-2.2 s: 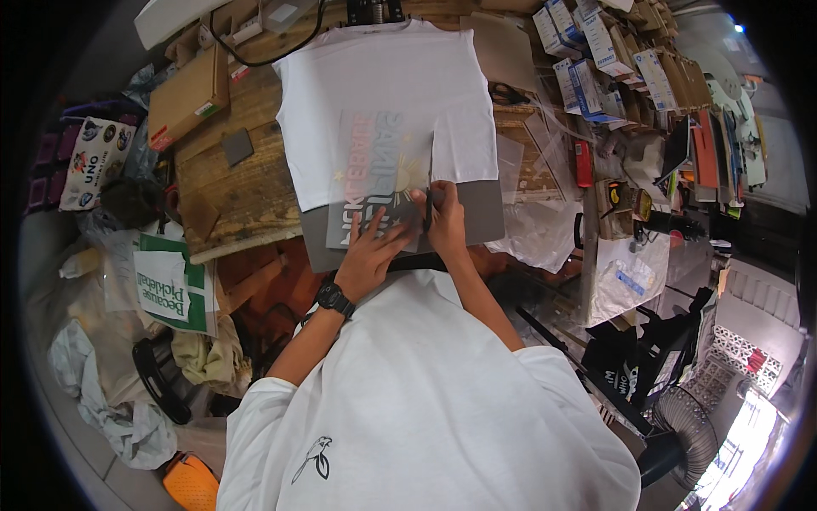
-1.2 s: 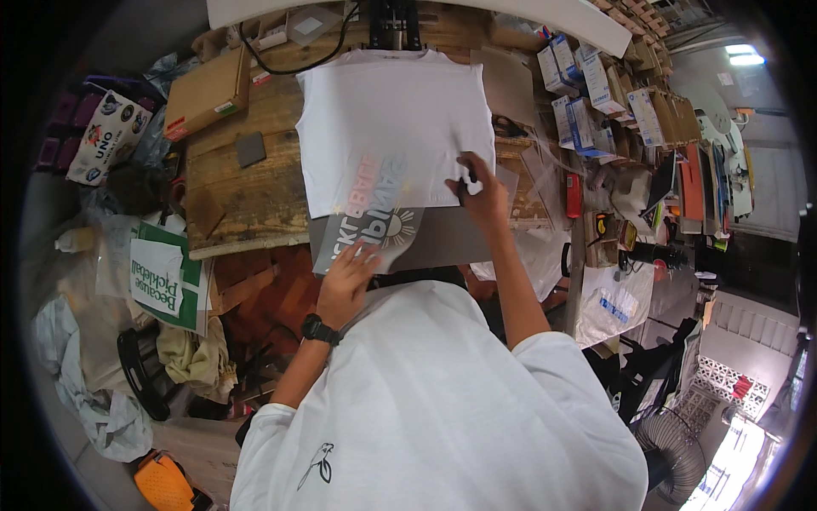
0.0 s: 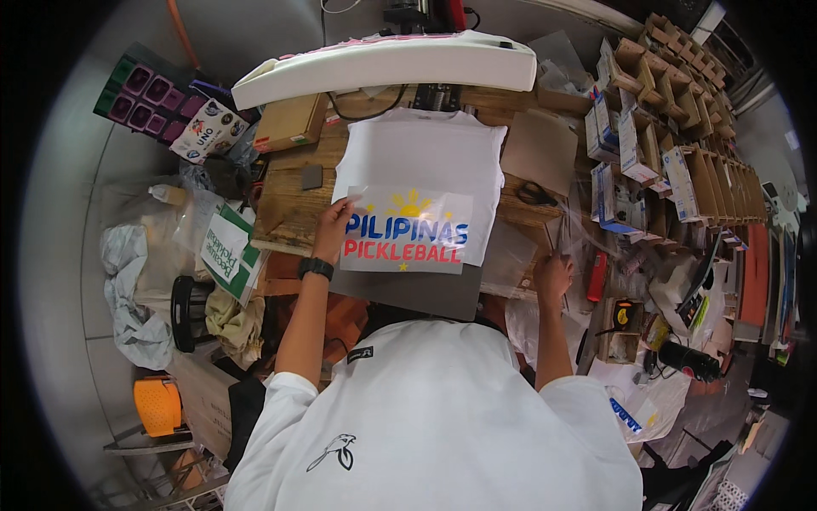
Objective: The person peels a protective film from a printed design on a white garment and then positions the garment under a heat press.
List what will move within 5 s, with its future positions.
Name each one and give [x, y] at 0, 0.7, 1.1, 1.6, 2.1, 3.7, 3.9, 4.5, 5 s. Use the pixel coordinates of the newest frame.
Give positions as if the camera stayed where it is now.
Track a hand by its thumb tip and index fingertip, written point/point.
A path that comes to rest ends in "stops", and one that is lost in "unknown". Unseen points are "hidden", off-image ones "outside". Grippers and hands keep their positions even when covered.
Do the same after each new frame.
clear transfer film with Pilipinas Pickleball print: [406, 231] [408, 238] [408, 197] [418, 168] [418, 166] [425, 173] stops
left hand: [350, 203]/[355, 196] [360, 253]/[359, 242] [361, 216]/[359, 206] [373, 187]/[374, 177] [373, 185]/[373, 174] [347, 173]/[348, 176] [344, 170]/[348, 175] [346, 173]/[351, 177] [342, 217]/[339, 204]
right hand: [544, 256]/[553, 252] [463, 269]/[476, 275] [468, 225]/[478, 229] [475, 193]/[482, 192] [472, 195]/[479, 190] [516, 185]/[513, 194] [516, 189]/[513, 194] [519, 195]/[515, 204] [481, 236]/[492, 222]

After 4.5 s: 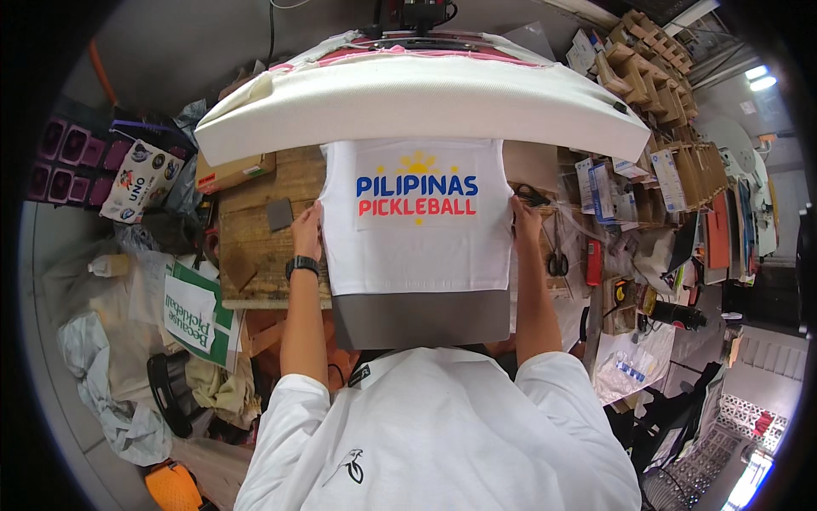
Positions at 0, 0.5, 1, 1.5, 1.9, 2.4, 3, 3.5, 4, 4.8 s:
left hand: [319, 204]/[323, 207] [333, 259]/[324, 245] [367, 247]/[361, 226] [334, 277]/[327, 264] [337, 285]/[329, 276] [335, 291]/[334, 286] [334, 282]/[328, 278] [360, 259]/[343, 237] [352, 264]/[333, 242] [370, 250]/[356, 225]
right hand: [510, 198]/[506, 206] [490, 251]/[499, 235] [458, 242]/[468, 221] [507, 259]/[515, 251] [508, 267]/[512, 265] [498, 282]/[498, 276] [501, 267]/[507, 268] [454, 260]/[472, 235] [496, 246]/[517, 229] [460, 244]/[470, 219]

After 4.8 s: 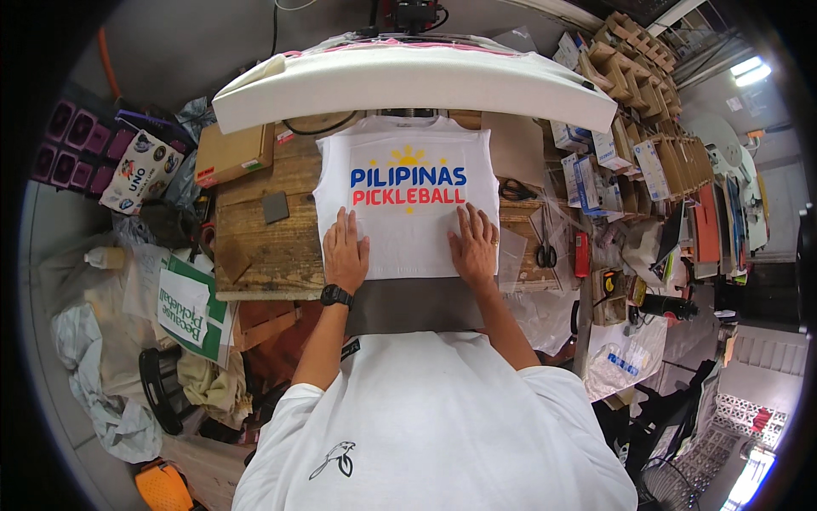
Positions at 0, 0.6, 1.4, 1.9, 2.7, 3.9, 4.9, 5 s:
left hand: [364, 238]/[351, 213] [366, 238]/[356, 213] [367, 238]/[356, 213] [368, 238]/[356, 213] [367, 237]/[357, 213] [365, 237]/[355, 214] [313, 198]/[322, 203] [312, 193]/[319, 198]
right hand: [451, 234]/[461, 209] [451, 232]/[462, 211] [454, 232]/[465, 210] [455, 231]/[465, 210] [455, 230]/[466, 210] [455, 231]/[466, 210] [500, 194]/[491, 207] [496, 188]/[491, 199]

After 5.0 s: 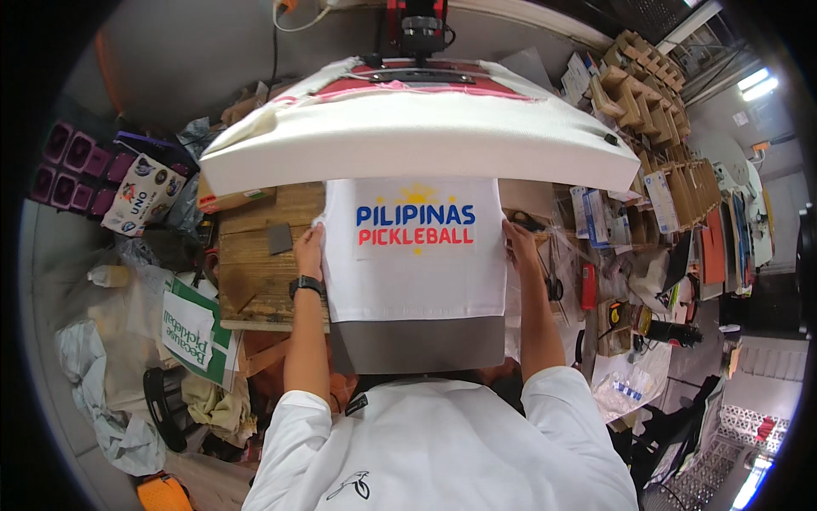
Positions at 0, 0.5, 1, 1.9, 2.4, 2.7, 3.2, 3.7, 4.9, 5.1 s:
left hand: [320, 224]/[326, 228] [322, 225]/[326, 232] [320, 226]/[325, 234] [321, 227]/[324, 233] [332, 239]/[323, 230] [326, 274]/[319, 263] [346, 282]/[346, 266] [354, 278]/[355, 259] [368, 273]/[365, 251] [368, 272]/[366, 252]
right hand: [506, 221]/[501, 233] [509, 219]/[506, 226] [509, 222]/[506, 229] [507, 221]/[504, 227] [505, 232]/[505, 230] [505, 259]/[510, 256] [490, 278]/[490, 269] [486, 275]/[484, 261] [467, 267]/[473, 250] [467, 267]/[473, 251]

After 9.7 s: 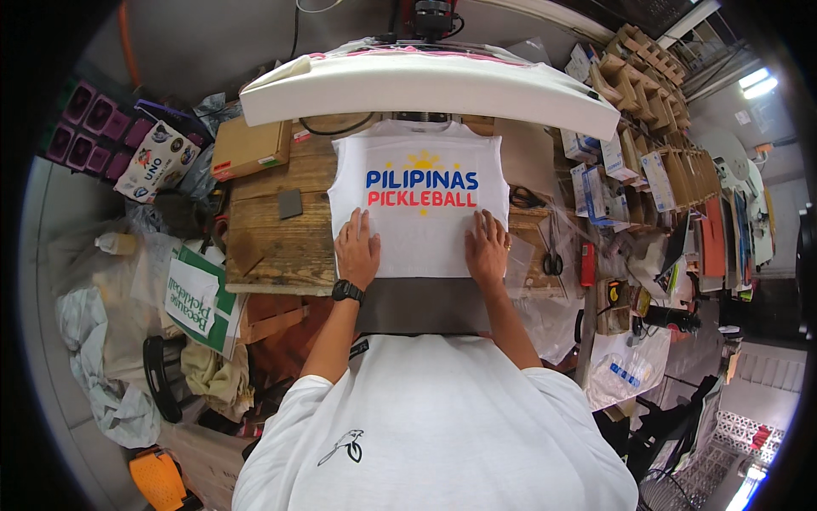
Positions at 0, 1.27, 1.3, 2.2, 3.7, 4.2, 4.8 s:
left hand: [375, 238]/[366, 214] [356, 250]/[349, 228] [359, 248]/[353, 225] [372, 238]/[368, 217] [372, 236]/[366, 215] [371, 236]/[365, 214] [334, 236]/[329, 229]
right hand: [469, 234]/[478, 214] [490, 254]/[497, 234] [486, 248]/[492, 227] [468, 231]/[473, 211] [468, 230]/[474, 209] [469, 229]/[477, 209] [503, 229]/[497, 246]

